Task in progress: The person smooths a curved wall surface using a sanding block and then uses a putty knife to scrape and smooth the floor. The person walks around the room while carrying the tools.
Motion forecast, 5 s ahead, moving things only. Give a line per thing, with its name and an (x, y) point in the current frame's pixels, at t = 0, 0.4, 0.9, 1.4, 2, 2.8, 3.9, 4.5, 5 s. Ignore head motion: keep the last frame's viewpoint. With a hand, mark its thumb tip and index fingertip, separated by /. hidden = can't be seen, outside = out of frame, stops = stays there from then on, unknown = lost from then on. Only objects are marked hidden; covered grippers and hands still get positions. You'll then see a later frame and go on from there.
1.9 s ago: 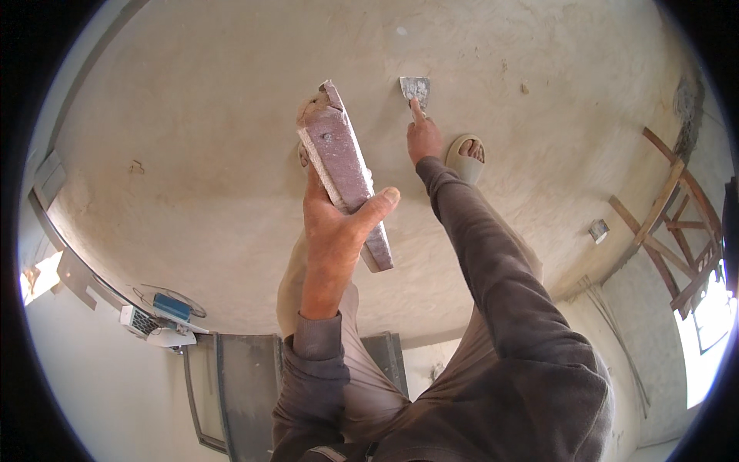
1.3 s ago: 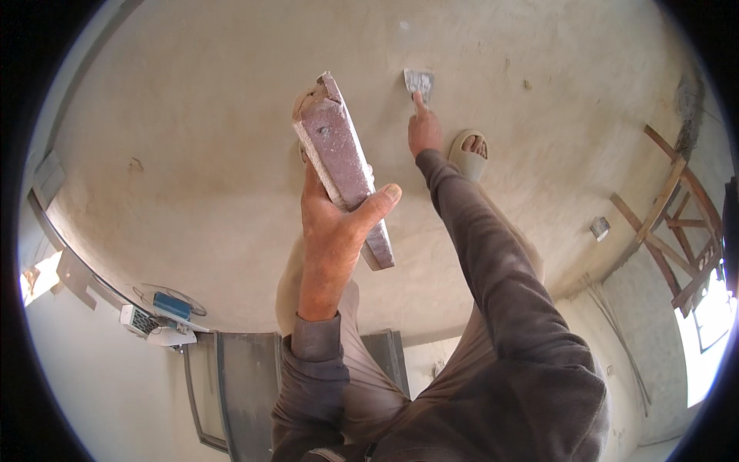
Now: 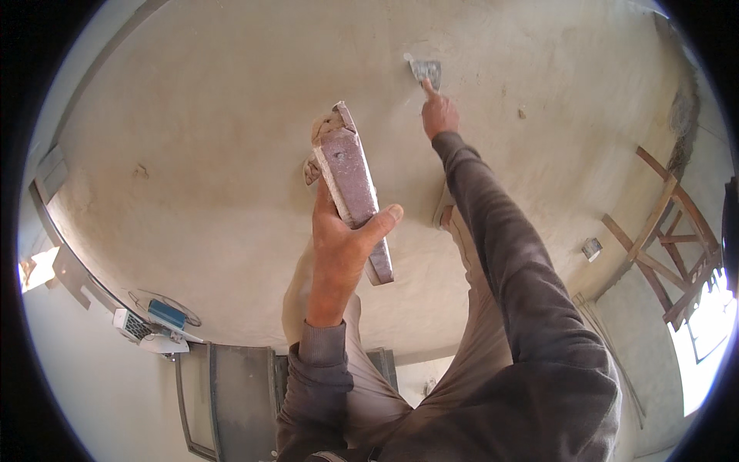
wooden sanding block with purple sandpaper: (352, 192) (353, 186) (356, 186) (353, 187) (354, 186) (351, 189) (206, 252) (359, 370) (313, 355)
metal putty knife: (428, 82) (431, 88) (421, 68) (426, 80) (429, 69) (434, 87) (551, 302) (570, 273) (564, 217)
left hand: (396, 210)/(361, 174) (399, 203)/(364, 167) (402, 202)/(365, 165) (397, 204)/(360, 167) (397, 203)/(361, 165) (395, 203)/(358, 167) (236, 244)/(198, 236) (373, 373)/(357, 359) (309, 351)/(299, 336)
right hand: (430, 100)/(423, 79) (435, 104)/(427, 84) (428, 91)/(419, 70) (429, 99)/(420, 78) (433, 93)/(424, 70) (436, 103)/(428, 82) (556, 317)/(559, 305) (569, 283)/(569, 278) (567, 252)/(564, 224)

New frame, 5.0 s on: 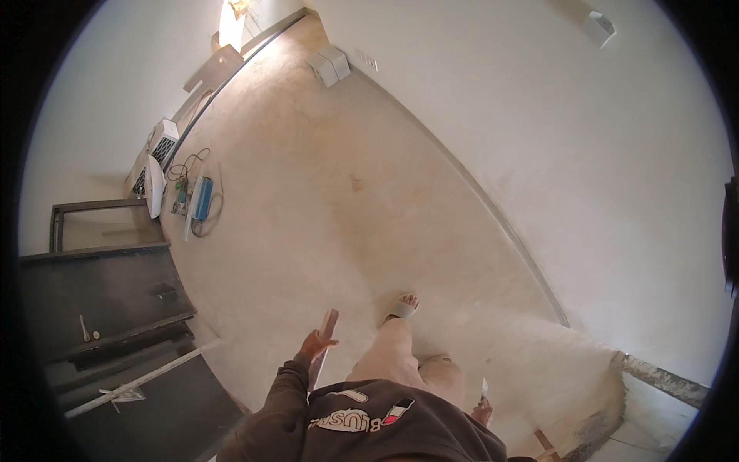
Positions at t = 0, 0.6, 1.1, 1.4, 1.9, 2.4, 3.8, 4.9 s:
wooden sanding block with purple sandpaper: (321, 349) (323, 364) (349, 348) (331, 362) (302, 360) (262, 294) (198, 182) (200, 119)
metal putty knife: (484, 392) (482, 381) (499, 383) (496, 356) (485, 305) (445, 287) (348, 134) (299, 69)
left hand: (337, 343)/(321, 335) (340, 361)/(323, 351) (364, 347)/(346, 338) (346, 363)/(334, 360) (309, 352)/(304, 353) (270, 284)/(261, 284) (205, 175)/(196, 181) (207, 109)/(202, 119)
right hand: (476, 408)/(481, 397) (475, 394)/(474, 395) (490, 395)/(490, 396) (497, 367)/(495, 370) (485, 317)/(488, 321) (448, 301)/(453, 304) (348, 137)/(354, 140) (295, 69)/(299, 72)

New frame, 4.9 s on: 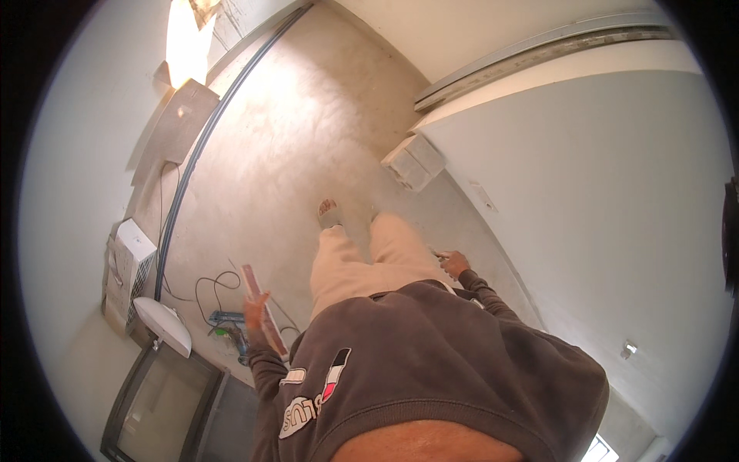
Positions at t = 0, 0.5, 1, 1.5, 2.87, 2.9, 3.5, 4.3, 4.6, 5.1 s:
wooden sanding block with purple sandpaper: (263, 310) (253, 242) (230, 200) (216, 183) (265, 105) (271, 103) (298, 85) (332, 90) (334, 96) (336, 96)
metal putty knife: (440, 255) (435, 225) (423, 222) (415, 188) (390, 86) (393, 87) (465, 102) (457, 114) (441, 119) (438, 122)
left hand: (266, 293)/(250, 293) (266, 230)/(248, 230) (245, 190)/(233, 192) (230, 172)/(222, 177) (281, 109)/(264, 97) (286, 108)/(269, 95) (307, 95)/(296, 72) (343, 94)/(340, 73) (345, 100)/(342, 79) (346, 100)/(342, 81)
right hand: (442, 264)/(436, 254) (436, 234)/(432, 228) (425, 231)/(423, 222) (413, 202)/(416, 189) (401, 93)/(396, 93) (404, 92)/(399, 93) (475, 101)/(474, 104) (461, 114)/(467, 118) (446, 121)/(449, 124) (442, 125)/(445, 128)

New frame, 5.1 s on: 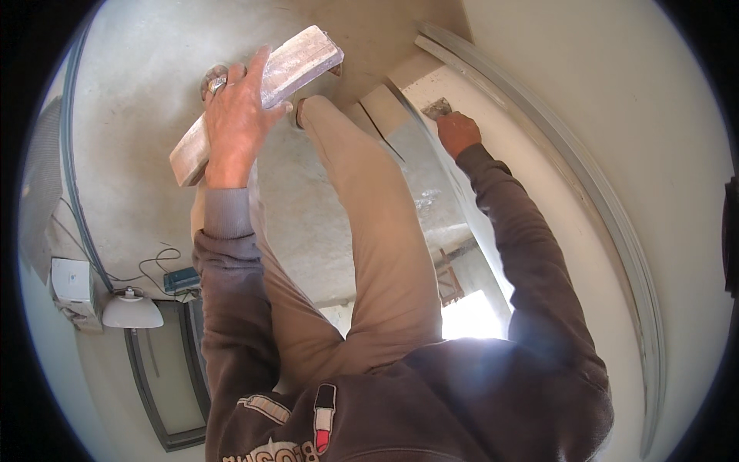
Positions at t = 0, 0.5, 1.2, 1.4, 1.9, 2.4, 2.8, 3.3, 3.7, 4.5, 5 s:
metal putty knife: (440, 112) (431, 102) (426, 98) (422, 94) (426, 90) (443, 86) (444, 84) (446, 84) (463, 94) (476, 109) (474, 120)
right hand: (444, 126)/(447, 128) (435, 113)/(437, 116) (427, 107)/(429, 109) (425, 105)/(427, 107) (428, 100)/(430, 102) (447, 98)/(448, 101) (447, 98)/(449, 101) (445, 93)/(449, 95) (463, 107)/(470, 113) (476, 125)/(480, 128) (484, 135)/(480, 128)

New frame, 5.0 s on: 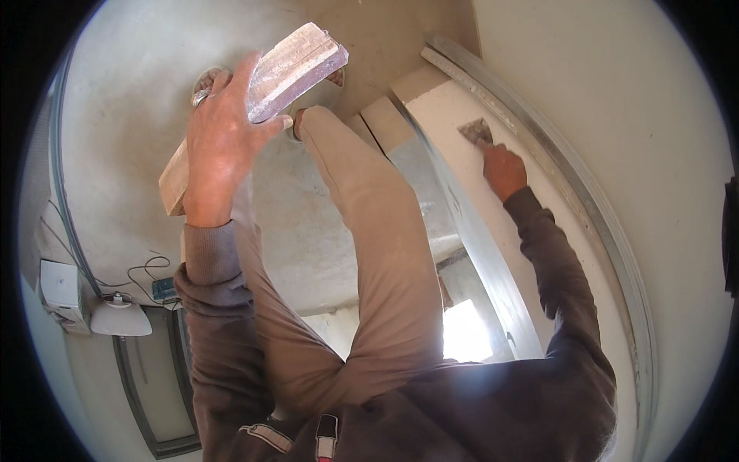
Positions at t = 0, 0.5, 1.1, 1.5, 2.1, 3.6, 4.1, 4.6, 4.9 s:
metal putty knife: (479, 136) (450, 125) (444, 122) (436, 113) (428, 104) (442, 128) (422, 102) stops
right hand: (489, 153)/(485, 145) (454, 138)/(457, 141) (449, 136)/(452, 139) (439, 126)/(442, 128) (429, 117)/(433, 119) (449, 142)/(450, 142) (425, 112)/(428, 114) stops

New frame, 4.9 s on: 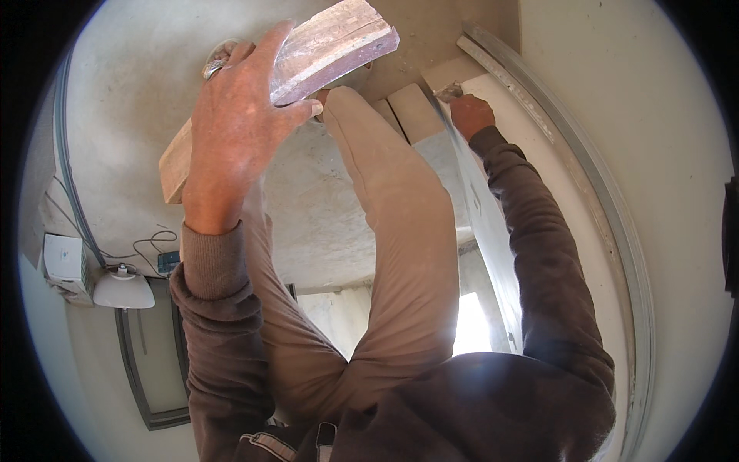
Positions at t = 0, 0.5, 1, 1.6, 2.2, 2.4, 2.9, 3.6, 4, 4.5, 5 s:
right hand: (457, 107)/(459, 108) (450, 106)/(452, 108) (457, 105)/(457, 106) (462, 93)/(463, 93) (458, 110)/(456, 118) (456, 110)/(454, 120) (454, 112)/(451, 113) (464, 109)/(465, 109) (458, 105)/(460, 107) (456, 98)/(458, 99) (465, 98)/(467, 100)

